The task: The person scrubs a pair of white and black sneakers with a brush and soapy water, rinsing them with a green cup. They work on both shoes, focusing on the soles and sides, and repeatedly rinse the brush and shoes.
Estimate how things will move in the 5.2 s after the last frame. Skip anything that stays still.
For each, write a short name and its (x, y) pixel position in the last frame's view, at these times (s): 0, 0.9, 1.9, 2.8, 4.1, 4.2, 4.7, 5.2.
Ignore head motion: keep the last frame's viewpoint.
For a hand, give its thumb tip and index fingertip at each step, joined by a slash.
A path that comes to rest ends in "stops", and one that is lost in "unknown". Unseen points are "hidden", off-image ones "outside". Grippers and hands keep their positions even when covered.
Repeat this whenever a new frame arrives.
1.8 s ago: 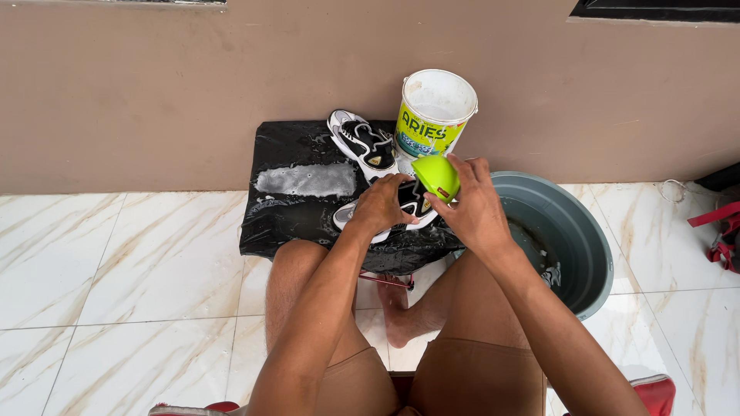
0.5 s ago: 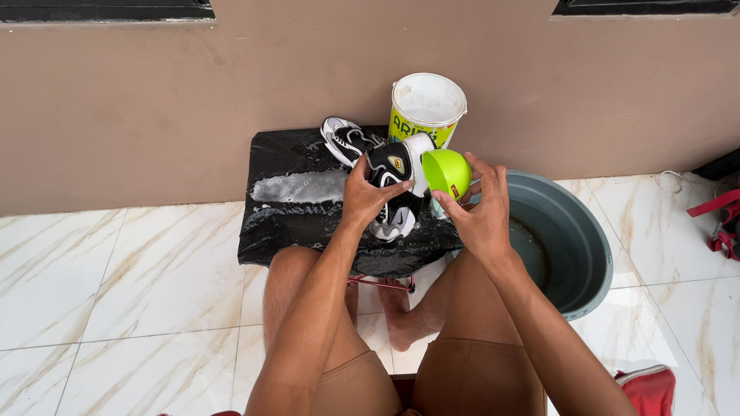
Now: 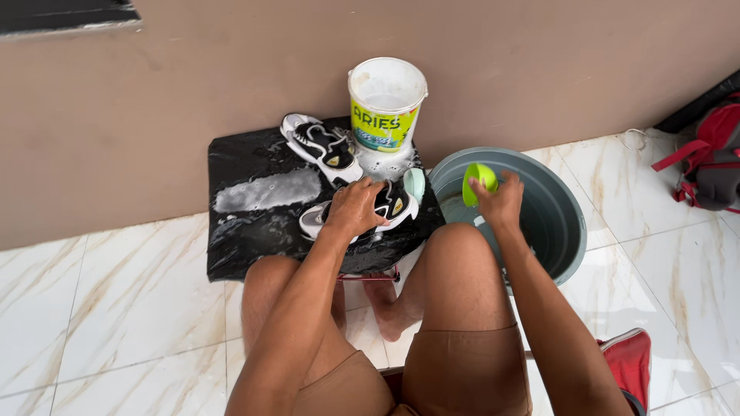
green plastic cup: (479, 184) (495, 252) hidden hidden (503, 248) stops
white and black sneaker: (361, 215) (361, 207) (350, 216) (360, 179) (367, 198) (371, 201) (369, 201) (356, 193)
pale mint scrub brush: (414, 184) (414, 184) (410, 172) (419, 161) (374, 112) (372, 112) (368, 71) (374, 147)
left hand: (389, 221)/(385, 185) (428, 221)/(432, 207) (416, 203)/(395, 190) (319, 162)/(327, 160) (401, 179)/(388, 184) (408, 182)/(397, 183) (409, 174)/(398, 175) (319, 141)/(335, 149)
right hand: (469, 181)/(503, 174) (461, 232)/(470, 234) (416, 186)/(416, 168) (411, 149)/(423, 151) (377, 118)/(383, 111) (374, 116)/(381, 115) (363, 62)/(371, 71) (369, 120)/(379, 140)

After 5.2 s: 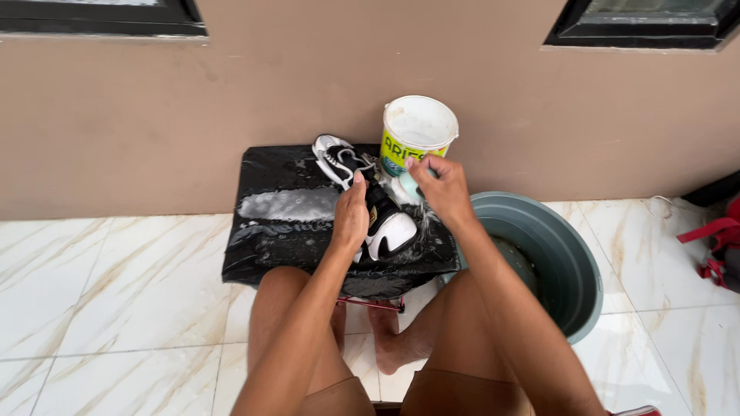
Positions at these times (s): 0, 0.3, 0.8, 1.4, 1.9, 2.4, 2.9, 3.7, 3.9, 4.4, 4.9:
white and black sneaker: (383, 225) (374, 240) (369, 255) (353, 255) (368, 245) (370, 245) (371, 245) (369, 245) (372, 248) stops
pale mint scrub brush: (407, 185) (395, 225) (396, 235) (386, 239) (396, 242) (388, 252) (383, 248) (380, 237) (389, 233) (369, 234) (368, 234)
left hand: (357, 173)/(368, 180) (361, 185)/(364, 215) (381, 210)/(373, 232) (348, 264)/(329, 205) (359, 261)/(360, 217) (365, 264)/(367, 218) (365, 263)/(366, 219) (370, 257)/(361, 223) (371, 264)/(363, 225) (372, 265)/(367, 229) (373, 269)/(371, 234)
right hand: (407, 160)/(413, 179) (404, 202)/(408, 227) (411, 214)/(408, 237) (385, 224)/(391, 240) (404, 219)/(409, 243) (396, 229)/(398, 252) (390, 227)/(395, 250) (386, 216)/(389, 243) (383, 218)/(397, 240) (372, 220)/(383, 242) (373, 220)/(380, 239)

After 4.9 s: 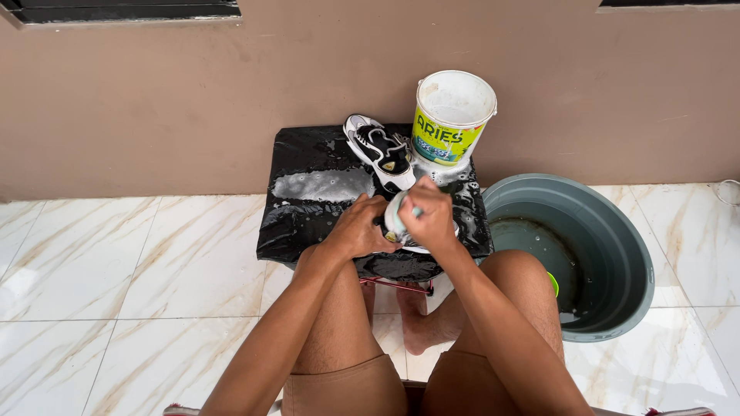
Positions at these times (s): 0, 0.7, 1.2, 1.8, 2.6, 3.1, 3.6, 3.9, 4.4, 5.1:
pale mint scrub brush: (398, 213) (385, 224) (380, 225) (387, 233) (397, 205) (396, 203) (400, 199) (384, 221) (401, 200) (434, 195)
right hand: (403, 199)/(409, 218) (383, 215)/(395, 233) (379, 217)/(393, 231) (383, 225)/(401, 241) (402, 189)/(406, 214) (399, 190)/(407, 212) (404, 184)/(412, 204) (387, 208)/(393, 228) (405, 185)/(405, 210) (431, 185)/(436, 207)

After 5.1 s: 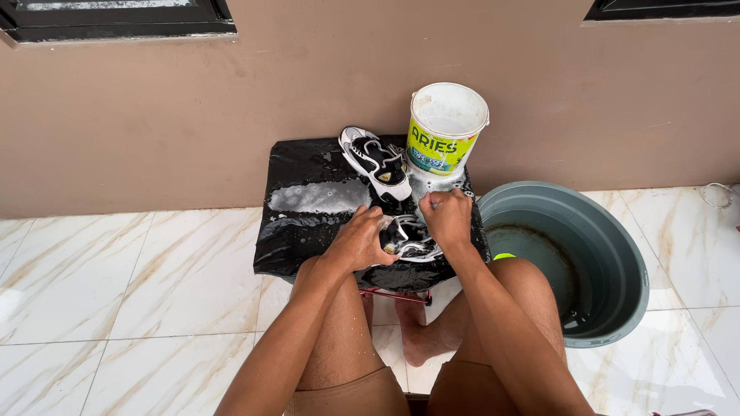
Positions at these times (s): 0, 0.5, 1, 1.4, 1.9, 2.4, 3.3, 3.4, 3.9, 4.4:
pale mint scrub brush: (430, 206) (424, 215) (425, 215) (400, 218) (402, 217) (402, 218) (405, 219) (404, 221) (421, 216) (437, 212)
left hand: (399, 255)/(391, 228) (402, 254)/(390, 227) (403, 255)/(386, 231) (402, 253)/(384, 224) (404, 250)/(385, 215) (402, 252)/(386, 214) (398, 252)/(384, 217) (399, 253)/(383, 212) (390, 255)/(384, 218) (369, 249)/(351, 216)
right hand: (427, 196)/(432, 218) (427, 198)/(432, 219) (425, 204)/(435, 228) (404, 210)/(409, 227) (402, 219)/(405, 226) (402, 220)/(404, 228) (410, 218)/(410, 224) (408, 225)/(406, 228) (435, 229)/(442, 230) (450, 200)/(445, 209)

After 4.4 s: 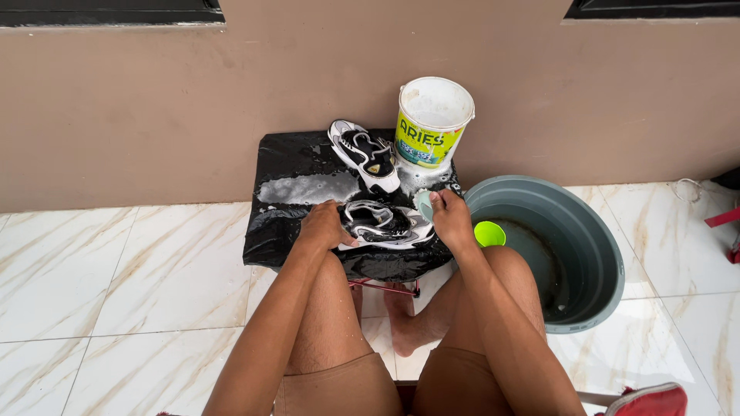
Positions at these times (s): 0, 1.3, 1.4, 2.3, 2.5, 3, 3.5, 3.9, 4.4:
white and black sneaker: (386, 225) (381, 233) (381, 233) (384, 208) (388, 207) (390, 208) (396, 209) (399, 209) (392, 208)
pale mint scrub brush: (424, 205) (418, 123) (417, 118) (407, 205) (388, 218) (392, 213) (394, 213) (418, 216) (415, 216)
left hand: (358, 242)/(340, 209) (323, 233)/(328, 215) (322, 240)/(330, 218) (382, 188)/(346, 201) (372, 185)/(349, 197) (359, 184)/(357, 195) (363, 191)/(367, 197) (364, 188)/(368, 189) (361, 188)/(353, 200)
right hand: (437, 193)/(432, 202) (420, 126)/(433, 134) (413, 121)/(420, 123) (400, 196)/(406, 205) (376, 218)/(389, 217) (378, 208)/(391, 215) (379, 207)/(391, 218) (408, 211)/(412, 221) (405, 212)/(412, 219)

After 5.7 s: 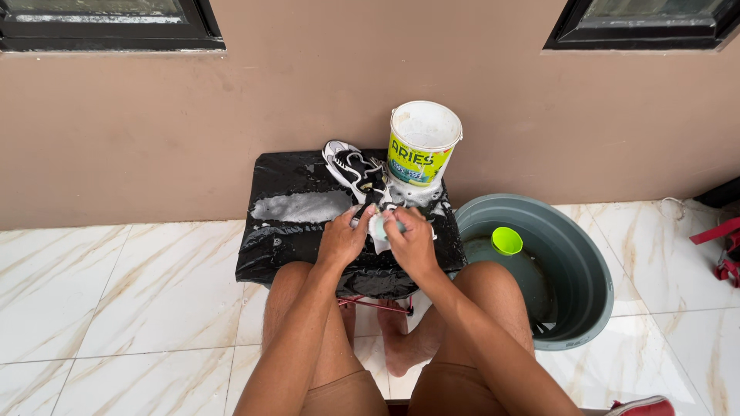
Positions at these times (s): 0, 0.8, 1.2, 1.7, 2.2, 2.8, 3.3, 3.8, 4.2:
white and black sneaker: (384, 225) (390, 230) (394, 232) (391, 233) (398, 236) (396, 238) (397, 238) (396, 230) (394, 227)
pale mint scrub brush: (383, 228) (408, 226) (414, 218) (393, 233) (385, 245) (392, 236) (408, 217) (412, 228) (416, 228)
left hand: (373, 204)/(356, 210) (393, 248)/(379, 217) (399, 248)/(384, 221) (400, 242)/(386, 217) (398, 251)/(390, 222) (405, 254)/(390, 224) (400, 255)/(393, 219) (379, 246)/(387, 206) (403, 247)/(365, 188)
right hand: (388, 213)/(390, 235) (417, 214)/(414, 233) (427, 201)/(424, 219) (399, 218)/(402, 233) (382, 239)/(388, 255) (396, 221)/(401, 236) (411, 205)/(417, 223) (418, 213)/(420, 235) (424, 216)/(425, 238)

